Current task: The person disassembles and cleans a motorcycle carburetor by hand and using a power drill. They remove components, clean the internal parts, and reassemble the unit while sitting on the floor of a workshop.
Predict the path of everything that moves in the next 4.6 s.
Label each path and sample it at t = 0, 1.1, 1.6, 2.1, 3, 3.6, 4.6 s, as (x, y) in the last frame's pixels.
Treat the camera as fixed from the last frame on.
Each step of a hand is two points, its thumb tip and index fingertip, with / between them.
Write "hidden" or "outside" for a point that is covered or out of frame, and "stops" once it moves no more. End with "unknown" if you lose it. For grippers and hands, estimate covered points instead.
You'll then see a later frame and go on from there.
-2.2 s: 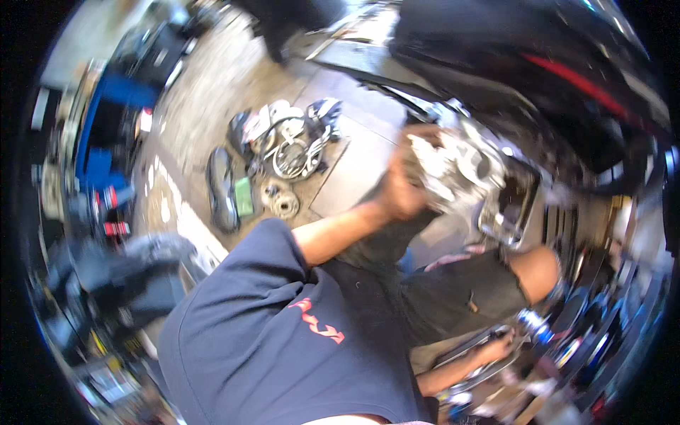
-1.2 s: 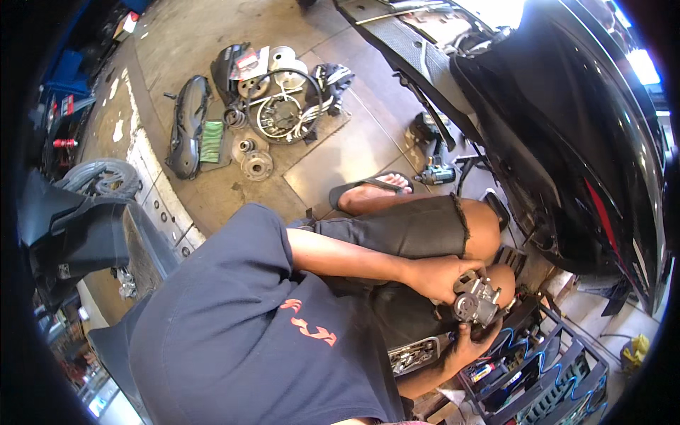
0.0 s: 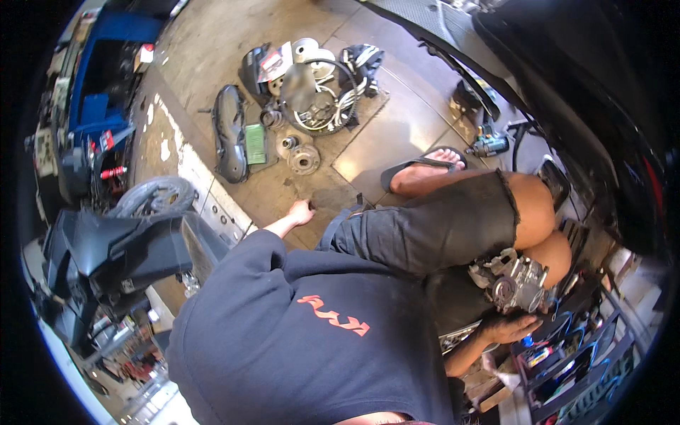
silver metal carburetor (throttle body): (514, 285) (514, 285) (511, 292) (515, 285) (518, 277) (486, 274) (486, 261)
dark steel driver with socket handle: hidden (529, 306) (554, 333) (560, 324) (560, 319) (550, 312) (553, 305)
left hand: (314, 212)/(311, 206) (456, 205)/(464, 188) (510, 305)/(543, 299) (517, 296)/(538, 293) (525, 306)/(541, 288) (517, 308)/(537, 286) (516, 301)/(528, 279)
right hand: (534, 319)/(543, 306) (521, 305)/(536, 297) (556, 338)/(580, 339) (561, 329)/(587, 314) (542, 323)/(586, 300) (532, 305)/(573, 296) (535, 306)/(571, 296)

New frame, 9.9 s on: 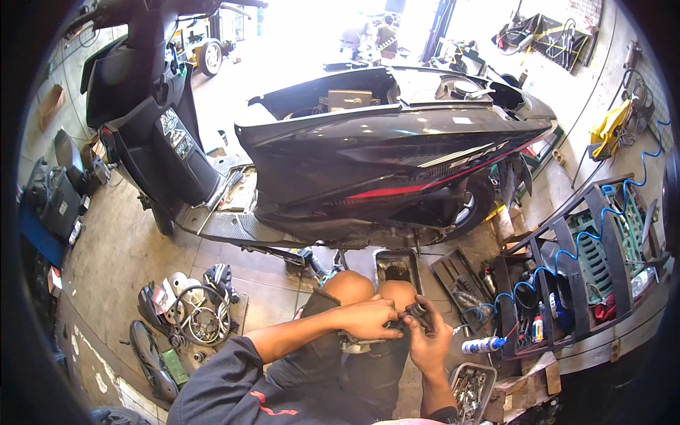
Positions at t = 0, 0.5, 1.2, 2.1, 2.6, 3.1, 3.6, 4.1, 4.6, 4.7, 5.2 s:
silver metal carburetor (throttle body): (356, 343) (367, 331) (364, 332) stops
dark steel driver with socket handle: (410, 312) (410, 294) (381, 293) (391, 295) (386, 298) (393, 300) (385, 299) (383, 294) stops
left hand: (399, 337)/(394, 325) (353, 317)/(352, 307) (348, 324)/(355, 308) (353, 327)/(357, 316) stops
right hand: (408, 317)/(418, 299) (418, 292)/(431, 273) (378, 295)/(384, 275) (389, 297)/(395, 276) (383, 303)/(389, 283) (387, 304)/(396, 284) (377, 305)/(386, 282) (374, 304)/(385, 275) (368, 309)/(381, 273) (368, 309)/(382, 272) (370, 310)/(379, 276)

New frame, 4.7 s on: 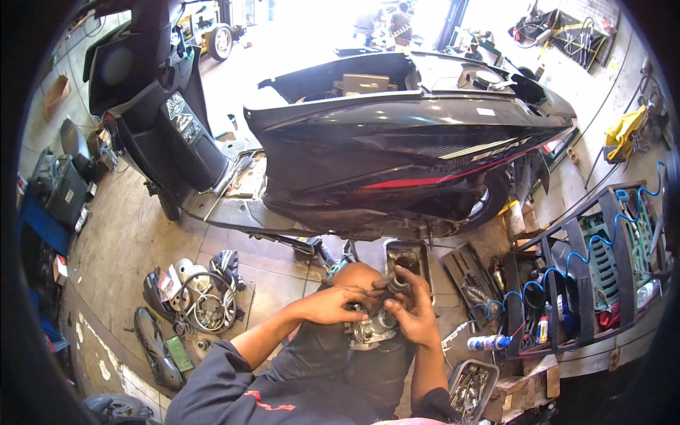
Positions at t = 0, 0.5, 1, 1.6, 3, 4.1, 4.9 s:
left hand: (366, 320)/(370, 308) (366, 319)/(370, 307) (366, 318)/(367, 307) (364, 318)/(366, 306) (385, 329)/(373, 306) stops
right hand: (380, 306)/(396, 267) (381, 307)/(392, 271) (381, 304)/(394, 273) (380, 305)/(389, 275) (382, 309)/(392, 283) (380, 314)/(389, 272) (384, 300)/(397, 264)

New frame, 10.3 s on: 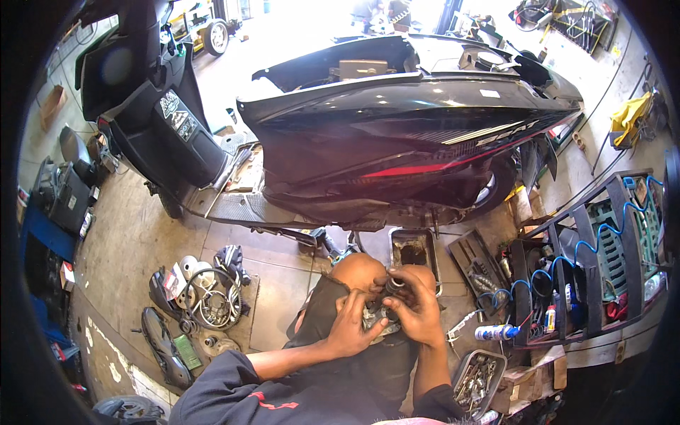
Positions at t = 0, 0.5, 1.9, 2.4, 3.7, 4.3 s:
silver metal carburetor (throttle body): (377, 318) (378, 319) (379, 318) (373, 318) (400, 319) (400, 317)
dark steel driver with socket handle: (391, 288) (393, 286) (395, 290) (387, 296) (416, 304) (429, 310)
left hand: (386, 320)/(374, 298) (385, 321)/(375, 298) (386, 321)/(373, 298) (383, 323)/(371, 297) (397, 326)/(404, 300) (394, 320)/(402, 293)
right hand: (379, 305)/(391, 270) (381, 306)/(389, 270) (414, 271)/(387, 258) (396, 257)/(393, 263) (457, 286)/(442, 286) (459, 302)/(439, 306)

